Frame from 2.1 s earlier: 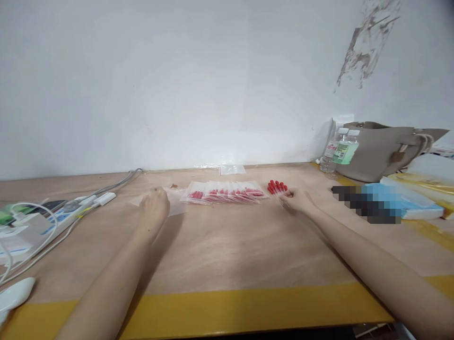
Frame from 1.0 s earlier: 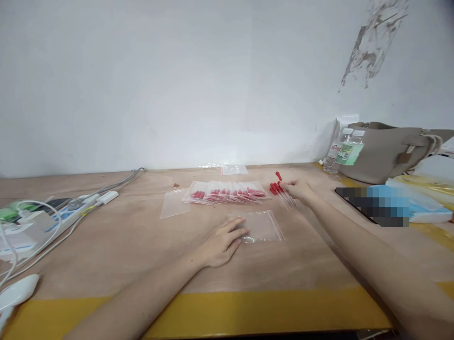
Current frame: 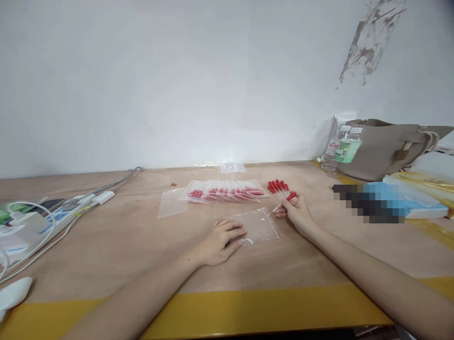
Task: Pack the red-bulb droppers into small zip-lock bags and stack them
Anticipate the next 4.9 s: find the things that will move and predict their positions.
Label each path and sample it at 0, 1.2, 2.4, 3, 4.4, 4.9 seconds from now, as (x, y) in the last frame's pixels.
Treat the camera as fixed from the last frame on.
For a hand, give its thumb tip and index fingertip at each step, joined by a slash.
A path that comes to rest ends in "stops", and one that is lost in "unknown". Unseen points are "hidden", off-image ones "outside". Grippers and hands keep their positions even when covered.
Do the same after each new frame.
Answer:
red-bulb dropper: (282, 204) (261, 219) (255, 226) stops
red-bulb dropper: hidden hidden hidden hidden (288, 206) (279, 211)
left hand: (242, 242)/(250, 233) (241, 243)/(254, 232) (237, 237)/(243, 219) (236, 239)/(244, 227) (235, 243)/(249, 235) (236, 242)/(249, 229)
right hand: (278, 198)/(289, 195) (270, 220)/(269, 216) (270, 226)/(264, 224) (272, 214)/(269, 216) (277, 210)/(291, 190) (280, 204)/(284, 205)

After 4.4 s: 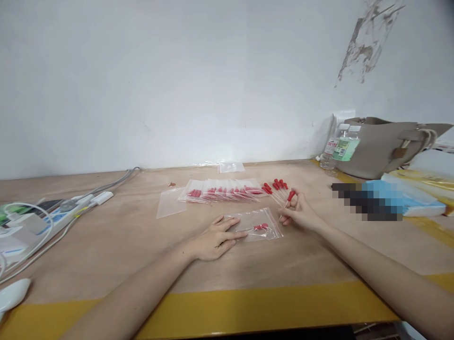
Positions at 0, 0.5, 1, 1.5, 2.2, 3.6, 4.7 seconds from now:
red-bulb dropper: (287, 205) (278, 210) (269, 223) (253, 226) hidden hidden hidden
red-bulb dropper: hidden hidden hidden hidden (282, 190) (267, 224) (261, 227)
right hand: (276, 209)/(290, 189) (279, 203)/(283, 204) (273, 226)/(271, 223) (276, 206)/(277, 205) (275, 193)/(273, 186) (275, 222)/(275, 223) (272, 228)/(265, 223)

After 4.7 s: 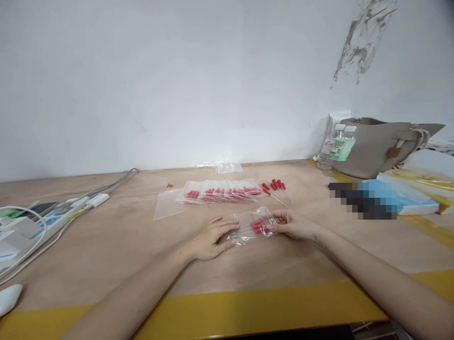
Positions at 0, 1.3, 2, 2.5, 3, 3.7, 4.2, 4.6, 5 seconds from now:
red-bulb dropper: hidden (283, 203) (276, 209) (264, 220) (251, 225) (251, 225) (251, 224) hidden hidden
red-bulb dropper: hidden hidden hidden hidden hidden (282, 189) (275, 206) (264, 212) (254, 221)
right hand: (270, 228)/(262, 224) (278, 199)/(286, 186) (278, 204)/(284, 202) (264, 222)/(262, 220) (273, 198)/(273, 198) (277, 185)/(277, 191) (274, 202)/(283, 200) (268, 211)/(273, 208) (262, 215)/(268, 214)

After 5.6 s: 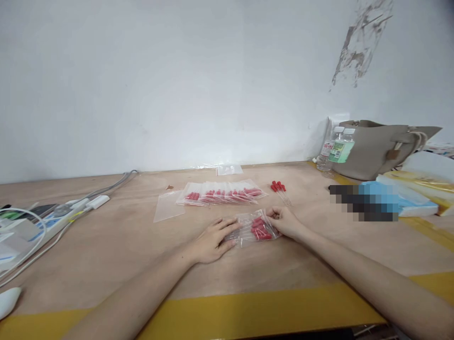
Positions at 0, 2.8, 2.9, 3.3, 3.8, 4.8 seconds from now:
clear zip-lock bag: (253, 229) (256, 190) stops
clear zip-lock bag: (169, 207) (249, 237) (250, 235) (251, 235) (251, 232) (251, 230)
red-bulb dropper: hidden hidden hidden (282, 208) (271, 219) (261, 230)
left hand: (235, 243)/(243, 225) (239, 249)/(245, 238) (239, 247)/(245, 235) (239, 249)/(246, 233) (240, 248)/(244, 227) (237, 248)/(242, 226)

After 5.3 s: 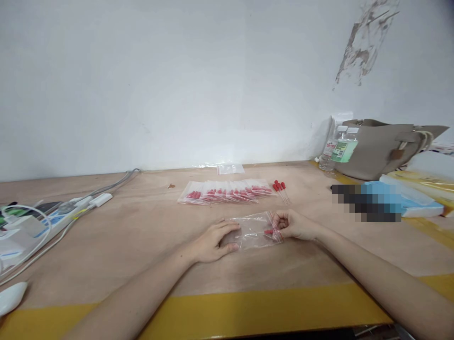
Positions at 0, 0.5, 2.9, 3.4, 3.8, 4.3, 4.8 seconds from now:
red-bulb dropper: hidden hidden hidden (280, 210) (269, 227) (259, 232) (258, 232)
left hand: (238, 248)/(244, 227) (238, 247)/(244, 228) (237, 244)/(247, 238) (237, 244)/(247, 233) (238, 245)/(245, 225) (239, 245)/(246, 225) (239, 245)/(245, 229)
right hand: (275, 238)/(278, 229) (276, 223)/(271, 228) unknown

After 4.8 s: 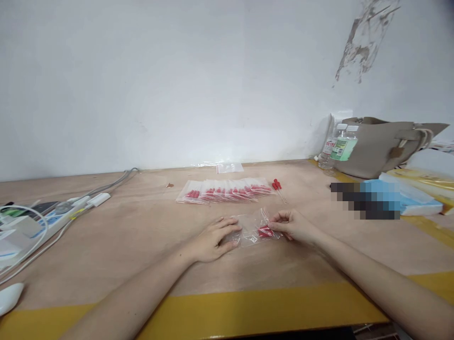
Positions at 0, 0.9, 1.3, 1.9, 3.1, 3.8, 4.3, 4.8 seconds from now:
red-bulb dropper: hidden hidden (284, 190) (286, 201) (253, 229) (253, 229) (253, 229) hidden
red-bulb dropper: hidden hidden hidden hidden hidden hidden (290, 204) (266, 219)
right hand: (267, 224)/(273, 226) (276, 191)/(281, 189) (280, 188)/(284, 188) (283, 198)/(290, 185) (275, 213)/(273, 213) unknown

